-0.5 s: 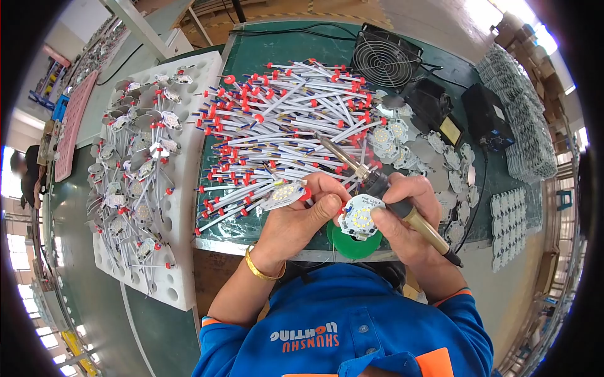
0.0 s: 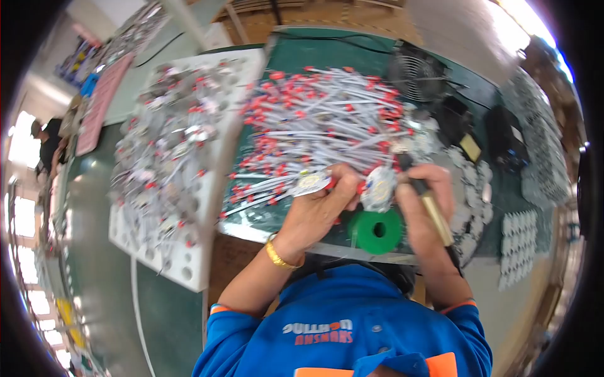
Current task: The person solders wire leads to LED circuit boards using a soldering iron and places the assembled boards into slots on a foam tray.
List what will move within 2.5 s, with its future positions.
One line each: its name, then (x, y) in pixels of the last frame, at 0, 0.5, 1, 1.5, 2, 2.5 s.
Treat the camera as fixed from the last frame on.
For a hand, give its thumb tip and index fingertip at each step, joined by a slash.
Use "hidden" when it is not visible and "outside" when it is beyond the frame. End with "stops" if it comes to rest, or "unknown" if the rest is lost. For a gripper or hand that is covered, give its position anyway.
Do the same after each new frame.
soldering iron: (420, 190) (435, 190) (420, 223) (395, 212) (443, 201) (431, 149)
round LED board with wire lead: (311, 182) (132, 252) hidden hidden hidden hidden
round LED board with wire lead: (378, 188) (161, 207) hidden hidden hidden hidden
left hand: (352, 175)/(357, 190) (159, 235)/(156, 222) (134, 225)/(123, 221) (188, 216)/(170, 193) (376, 253)/(375, 208) (374, 252)/(371, 216)
right hand: (404, 187)/(412, 176) (427, 195)/(430, 180) (392, 230)/(402, 219) (376, 223)/(384, 221) (405, 214)/(418, 211) (415, 155)/(430, 150)

